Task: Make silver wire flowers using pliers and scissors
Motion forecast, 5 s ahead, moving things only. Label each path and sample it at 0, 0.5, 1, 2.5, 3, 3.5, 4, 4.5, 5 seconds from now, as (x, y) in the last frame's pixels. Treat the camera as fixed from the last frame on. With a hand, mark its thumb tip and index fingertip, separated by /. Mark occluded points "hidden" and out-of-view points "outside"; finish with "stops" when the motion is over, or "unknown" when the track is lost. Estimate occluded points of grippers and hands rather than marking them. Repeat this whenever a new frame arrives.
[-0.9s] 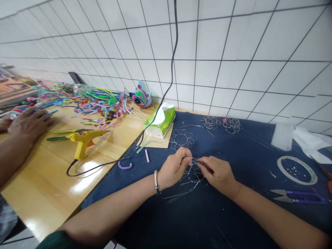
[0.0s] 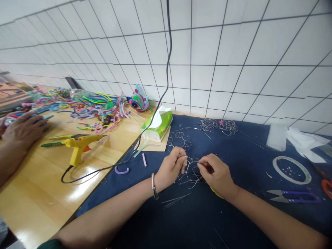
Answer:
silver wire flower: (190, 173) (190, 177) (190, 179) (188, 178) (188, 180) (187, 181) (186, 179) (186, 181) (186, 183)
black pliers with yellow handles: (208, 168) (207, 170) (205, 172) (205, 174) stops
left hand: (185, 156)/(185, 160) (185, 157)/(186, 159) (189, 160)/(189, 163) (184, 166)/(183, 166) (186, 166)/(185, 166) stops
right hand: (203, 165)/(201, 166) (202, 167)/(199, 167) (200, 168)/(196, 165) (196, 180)/(192, 164) (196, 181)/(199, 172) (194, 183)/(196, 176) (195, 181)/(193, 165) (197, 173)/(193, 171) (197, 172)/(195, 174)

